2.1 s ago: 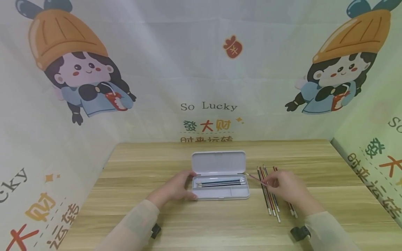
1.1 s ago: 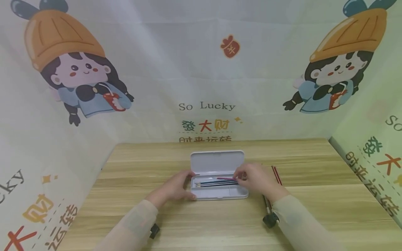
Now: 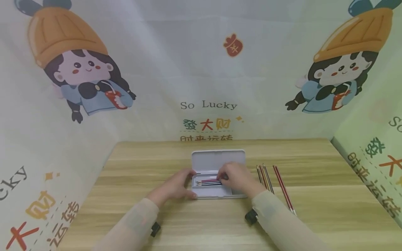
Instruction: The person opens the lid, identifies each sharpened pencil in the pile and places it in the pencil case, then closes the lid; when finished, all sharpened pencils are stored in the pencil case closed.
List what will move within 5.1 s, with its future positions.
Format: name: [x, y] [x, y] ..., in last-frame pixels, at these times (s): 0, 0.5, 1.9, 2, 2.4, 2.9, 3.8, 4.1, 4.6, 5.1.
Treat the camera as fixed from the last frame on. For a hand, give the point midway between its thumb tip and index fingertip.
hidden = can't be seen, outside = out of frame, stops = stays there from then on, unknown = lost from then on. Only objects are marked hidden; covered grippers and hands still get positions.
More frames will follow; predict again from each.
blue-gray striped pencil: [271, 185] [271, 185] [271, 185] [271, 185] [272, 188] [274, 187] [277, 185] [273, 186] [265, 186] [250, 185]
right hand: [214, 176] [220, 176] [258, 177] [258, 177] [260, 177] [260, 176] [263, 175] [260, 176] [253, 179] [239, 179]

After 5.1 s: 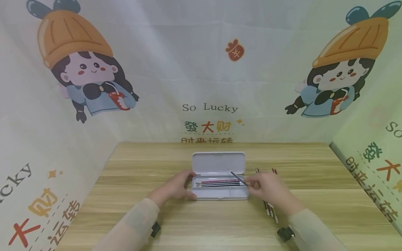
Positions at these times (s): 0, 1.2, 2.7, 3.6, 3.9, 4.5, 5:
blue-gray striped pencil: [249, 186] [224, 182] [220, 180] stops
black striped pencil: [266, 205] [266, 205] [266, 205] [263, 191] stops
right hand: [239, 180] [219, 179] [232, 173] [251, 179] [248, 179] stops

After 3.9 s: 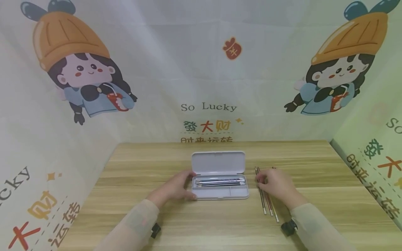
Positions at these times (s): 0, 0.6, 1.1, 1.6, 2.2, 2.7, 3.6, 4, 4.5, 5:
black striped pencil: [260, 190] [261, 192] [261, 189] [265, 186] [253, 182] [239, 181] [218, 182] stops
right hand: [248, 178] [248, 178] [249, 175] [250, 174] [240, 176] [228, 178] [211, 178] [215, 172] [229, 162] [232, 175]

